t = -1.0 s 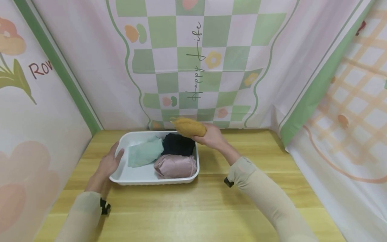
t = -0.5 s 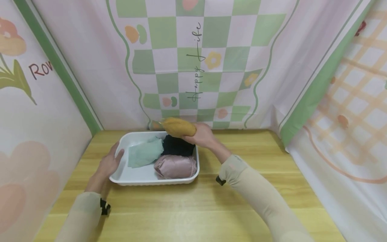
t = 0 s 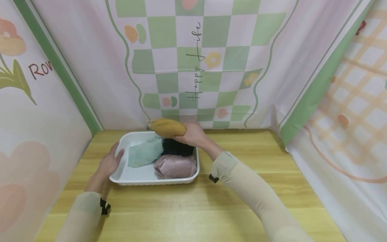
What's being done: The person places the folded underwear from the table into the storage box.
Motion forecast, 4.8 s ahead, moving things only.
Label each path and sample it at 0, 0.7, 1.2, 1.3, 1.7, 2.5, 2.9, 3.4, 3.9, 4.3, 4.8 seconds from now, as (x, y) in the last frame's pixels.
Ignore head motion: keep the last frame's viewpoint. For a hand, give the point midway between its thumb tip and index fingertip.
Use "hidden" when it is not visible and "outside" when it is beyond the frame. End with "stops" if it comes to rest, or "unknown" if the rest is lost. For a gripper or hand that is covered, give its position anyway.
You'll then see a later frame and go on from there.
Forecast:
folded mustard-yellow underwear: (167, 128) (155, 131) (147, 134) (146, 136) (143, 137) (143, 150) stops
right hand: (185, 136) (171, 136) (166, 139) (164, 139) (161, 138) (158, 140) (163, 138) (167, 139) (170, 143) (174, 147) (185, 161)

